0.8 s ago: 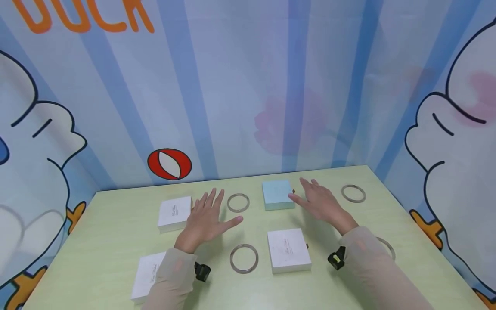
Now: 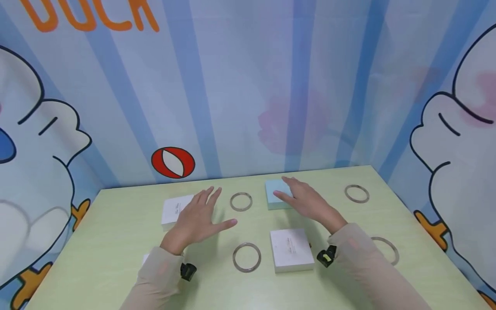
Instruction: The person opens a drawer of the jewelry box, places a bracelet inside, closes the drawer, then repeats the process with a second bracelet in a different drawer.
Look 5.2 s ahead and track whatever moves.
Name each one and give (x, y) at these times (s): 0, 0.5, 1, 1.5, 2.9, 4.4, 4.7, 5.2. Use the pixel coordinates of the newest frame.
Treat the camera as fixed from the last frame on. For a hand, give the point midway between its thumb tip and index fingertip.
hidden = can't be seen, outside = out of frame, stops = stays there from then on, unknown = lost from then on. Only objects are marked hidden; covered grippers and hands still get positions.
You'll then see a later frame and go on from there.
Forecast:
left hand: (229, 201) (224, 205) (216, 211) (211, 217) (186, 249) (181, 264) stops
right hand: (276, 183) (261, 189) (246, 201) (235, 216) (204, 251) (189, 262) stops

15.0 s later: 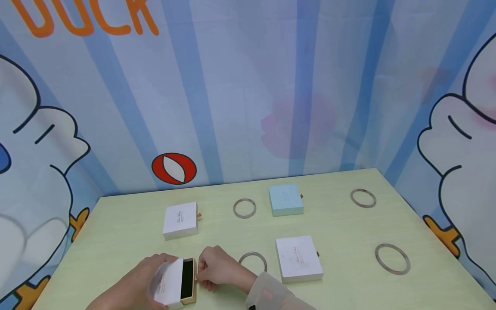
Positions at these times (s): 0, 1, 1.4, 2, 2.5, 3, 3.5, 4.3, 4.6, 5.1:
right hand: (203, 270) (206, 268) (207, 269) (208, 268) (210, 267) (212, 267) (214, 266) (217, 265) stops

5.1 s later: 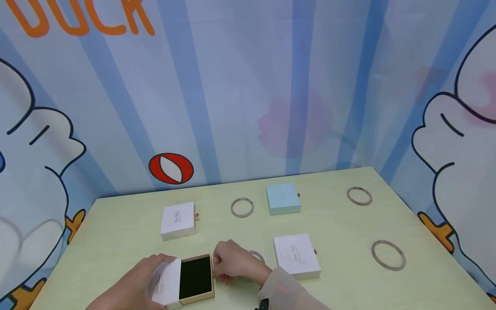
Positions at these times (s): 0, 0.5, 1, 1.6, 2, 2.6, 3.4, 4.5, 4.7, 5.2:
right hand: (219, 264) (219, 264) (221, 264) (222, 265) (223, 264) (224, 263) (232, 252) (241, 264) (244, 264) (246, 263)

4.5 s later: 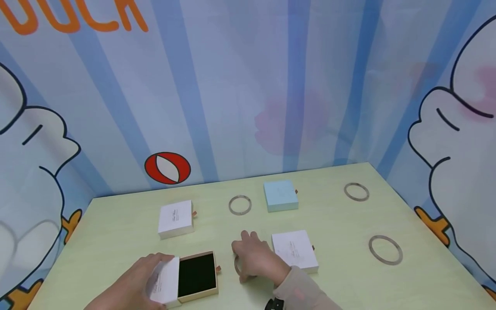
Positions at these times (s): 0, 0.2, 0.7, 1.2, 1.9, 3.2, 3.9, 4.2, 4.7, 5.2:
silver bangle bracelet: (247, 263) (247, 263) (248, 263) (244, 259) (232, 251) (208, 266) (201, 272) (199, 274) (195, 276) (192, 276)
right hand: (240, 261) (242, 262) (244, 260) (239, 254) (226, 248) (206, 261) (200, 267) (199, 269) (195, 273) (195, 275)

